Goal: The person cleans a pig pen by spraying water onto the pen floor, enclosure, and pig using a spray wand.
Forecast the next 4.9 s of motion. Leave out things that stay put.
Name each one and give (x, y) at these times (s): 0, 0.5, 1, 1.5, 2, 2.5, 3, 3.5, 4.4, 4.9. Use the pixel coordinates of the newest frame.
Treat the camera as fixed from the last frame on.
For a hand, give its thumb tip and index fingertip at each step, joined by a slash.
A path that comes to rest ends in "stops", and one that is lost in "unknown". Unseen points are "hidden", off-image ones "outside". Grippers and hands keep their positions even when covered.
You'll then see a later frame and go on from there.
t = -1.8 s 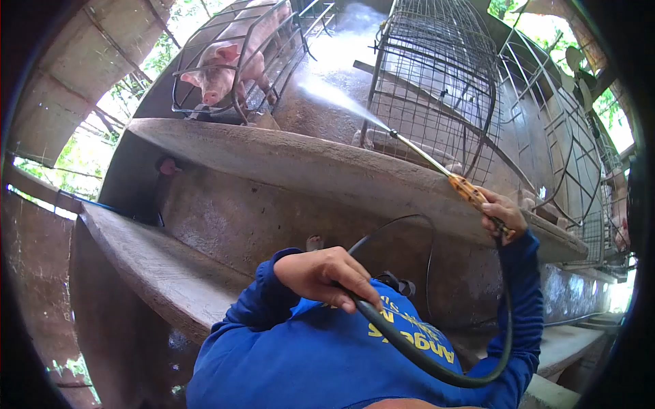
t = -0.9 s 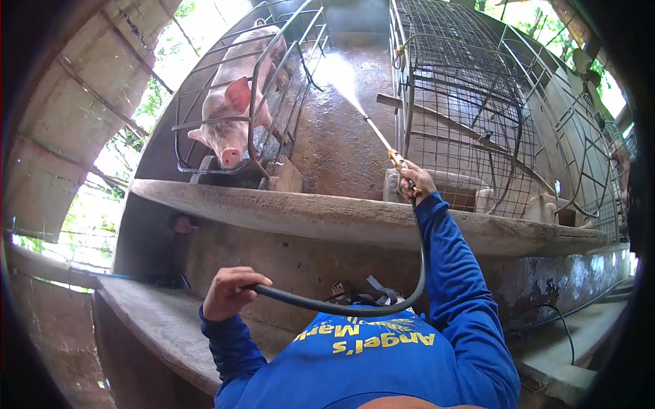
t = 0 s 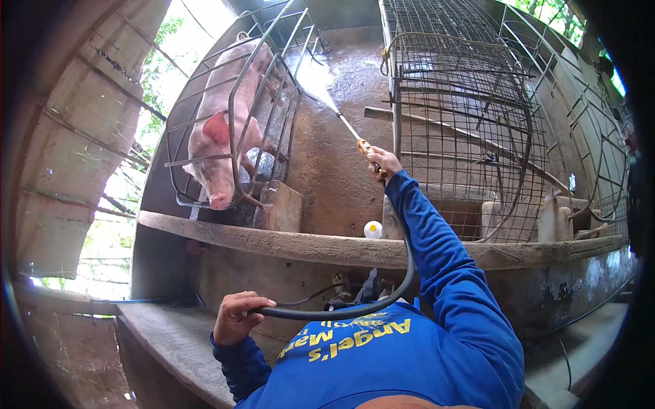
orange-handled spray wand: (360, 140) (347, 130) (333, 129) (324, 124) (324, 123) (319, 163) (328, 159) (331, 150) (339, 114) (322, 108)
black rubber hose: (363, 311) (291, 257) (256, 239) (252, 239) (244, 235) (242, 250) (261, 252) (286, 260) (337, 268) (322, 253)
left hand: (269, 320)/(270, 303) (206, 250)/(213, 240) (187, 228)/(196, 221) (190, 234)/(198, 227) (183, 231)/(192, 225) (187, 256)/(194, 252) (213, 257)/(219, 253) (231, 266)/(236, 258) (262, 284)/(266, 269) (252, 278)/(255, 265)
right hand: (368, 155)/(364, 150) (349, 141)/(349, 140) (332, 140)/(333, 140) (325, 136)/(325, 135) (319, 134)/(320, 134) (313, 172)/(314, 172) (323, 173)/(325, 168) (330, 166)/(333, 159) (343, 129)/(341, 122) (325, 122)/(324, 117)

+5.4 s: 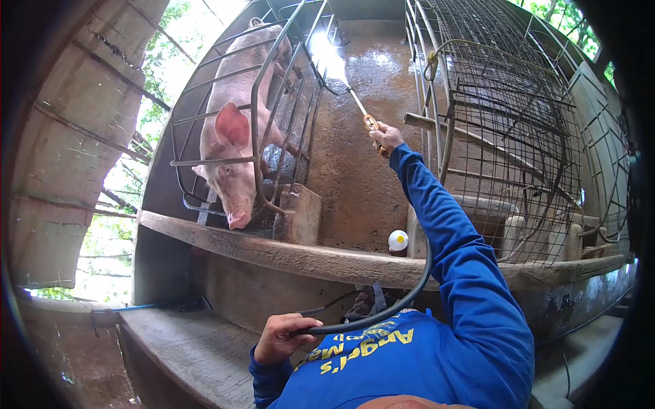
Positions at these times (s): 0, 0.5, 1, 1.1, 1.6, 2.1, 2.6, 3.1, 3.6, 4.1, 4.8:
orange-handled spray wand: (366, 116) (359, 110) (356, 103) (359, 102) (372, 99) (351, 98) (345, 114) (364, 149) (380, 154) (389, 205) (369, 233)
black rubber hose: (397, 308) (384, 297) (379, 281) (379, 279) (380, 274) (370, 269) (372, 272) (397, 297) (416, 323) (436, 369) outside
left hand: (317, 340)/(318, 325) (309, 330)/(310, 313) (304, 318)/(305, 301) (303, 316)/(305, 299) (307, 310)/(311, 293) (303, 308)/(302, 292) (301, 311)/(302, 292) (323, 326)/(326, 308) (337, 350)/(341, 334) (350, 397)/(353, 384) outside
right hand: (368, 133)/(367, 129) (360, 126)/(358, 121) (353, 116)/(353, 110) (357, 114)/(356, 108) (369, 110)/(369, 106) (350, 111)/(349, 104) (346, 127)/(346, 126) (370, 161)/(367, 156) (383, 169)/(381, 166) (401, 205)/(402, 208) (371, 238)/(372, 238)

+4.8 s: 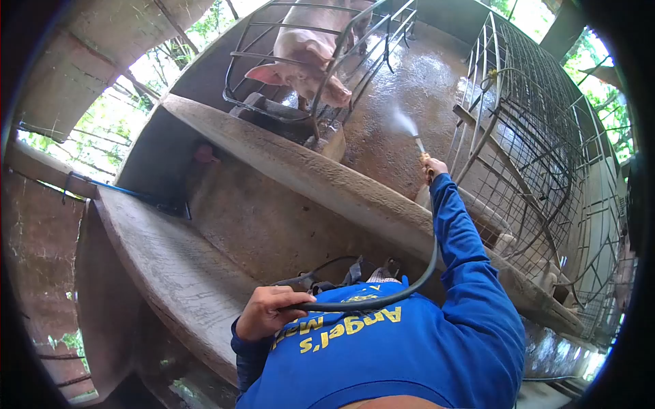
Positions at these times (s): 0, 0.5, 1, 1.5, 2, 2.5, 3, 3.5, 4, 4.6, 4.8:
orange-handled spray wand: (424, 154) (378, 137) (329, 90) (302, 78) (309, 47) (217, 2) (180, 59) (198, 47) (202, 43) (187, 49) (190, 48)
black rubber hose: (399, 297) (239, 275) (180, 171) (151, 138) (167, 105) (138, 89) (119, 104) (128, 100) (132, 89) (119, 97) (120, 95)
left hand: (306, 316)/(311, 298) (186, 277)/(187, 263) (142, 191)/(145, 178) (126, 144)/(130, 135) (145, 109)/(152, 101) (127, 104)/(131, 98) (100, 117)/(105, 117) (110, 115)/(113, 110) (112, 104)/(115, 99) (105, 109)/(108, 105) (106, 108)/(109, 104)
right hand: (425, 159)/(424, 160) (375, 143)/(377, 144) (324, 98)/(326, 98) (295, 85)/(301, 84) (304, 58)/(310, 56) (213, 8)/(221, 4) (177, 63)/(179, 63) (194, 53)/(197, 52) (198, 49)/(200, 47) (182, 55)/(187, 54) (185, 55)/(190, 53)

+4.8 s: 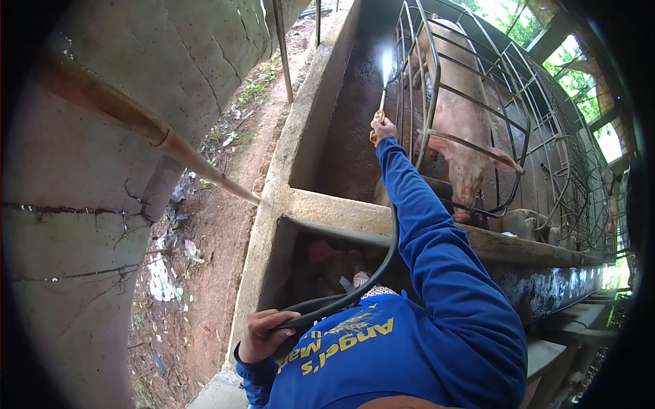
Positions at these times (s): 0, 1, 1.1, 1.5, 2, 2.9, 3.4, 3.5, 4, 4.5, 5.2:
orange-handled spray wand: (381, 110) (380, 81) (384, 81) (385, 75) (393, 78) (388, 80) (380, 81) (381, 85) (386, 81) (376, 87) (387, 77)
black rubber hose: (370, 282) (394, 217) (398, 213) (409, 202) (412, 199) (402, 205) (399, 213) (399, 214) (398, 213) (387, 229) (391, 253)
left hand: (295, 332)/(295, 315) (335, 276)/(334, 253) (341, 272)/(340, 249) (356, 259)/(357, 236) (360, 253)/(361, 232) (349, 262)/(350, 241) (346, 269)/(346, 249) (345, 271)/(346, 250) (345, 272)/(344, 251) (333, 291)/(332, 271) (329, 313)/(331, 294)
right hand: (371, 123)/(374, 119) (373, 89)/(374, 88) (376, 88)/(378, 87) (378, 83)/(378, 82) (384, 84)/(386, 84) (378, 83)/(379, 84) (374, 88)/(374, 89) (374, 91)/(375, 91) (376, 88)/(378, 88) (367, 94)/(371, 93) (375, 87)/(379, 83)

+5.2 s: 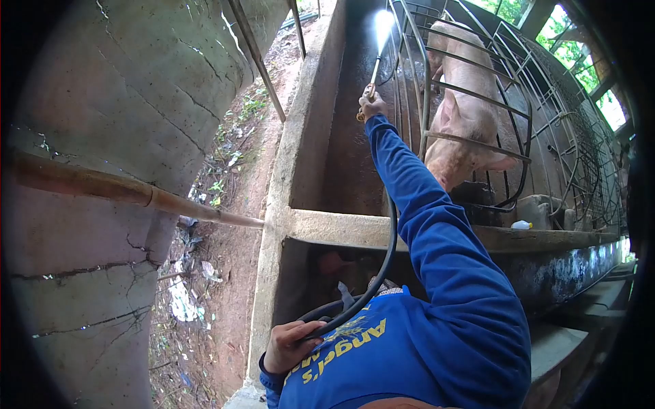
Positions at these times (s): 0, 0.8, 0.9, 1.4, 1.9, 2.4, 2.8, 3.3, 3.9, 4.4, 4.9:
orange-handled spray wand: (372, 85) (376, 85) (373, 90) (378, 93) (408, 100) (430, 103) (442, 106) (459, 113) (469, 114) (477, 116) (468, 116)
black rubber hose: (379, 281) (380, 261) (381, 261) (384, 280) (397, 339) (403, 354) (411, 353) (420, 352) (424, 355) (432, 358) (434, 355)
left hand: (320, 342)/(320, 324) (314, 321)/(317, 302) (312, 322)/(316, 304) (308, 333)/(312, 317) (313, 370)/(319, 355) (315, 380)/(322, 364) (323, 376)/(332, 361) (333, 369)/(343, 355) (339, 368)/(350, 356) (344, 371)/(357, 359) (344, 368)/(356, 356)
right hand: (360, 98)/(364, 93) (367, 94)/(371, 91) (363, 96)/(367, 95) (366, 101)/(368, 100) (396, 110)/(397, 110) (419, 108)/(419, 109) (439, 107)/(437, 110) (456, 123)/(453, 120) (471, 121)/(470, 125) (477, 118)/(476, 124) (472, 119)/(471, 122)

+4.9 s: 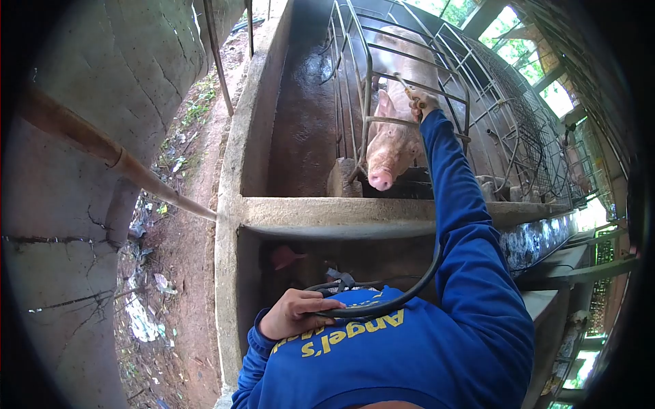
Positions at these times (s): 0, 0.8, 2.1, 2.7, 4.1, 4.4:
orange-handled spray wand: (408, 90) (415, 83) (409, 76) (409, 84) (424, 39) (419, 36)
black rubber hose: (420, 286) (420, 289) (417, 292) (415, 294) (440, 279) (445, 274)
left hand: (332, 323)/(342, 305) (332, 324)/(342, 306) (333, 324)/(343, 307) (331, 325)/(341, 307) (359, 312)/(373, 289) (363, 309)/(376, 286)
right hand: (412, 92)/(411, 95) (420, 82)/(418, 87) (412, 77)/(414, 83) (413, 81)/(411, 85) (431, 29)/(427, 35) (429, 30)/(423, 34)

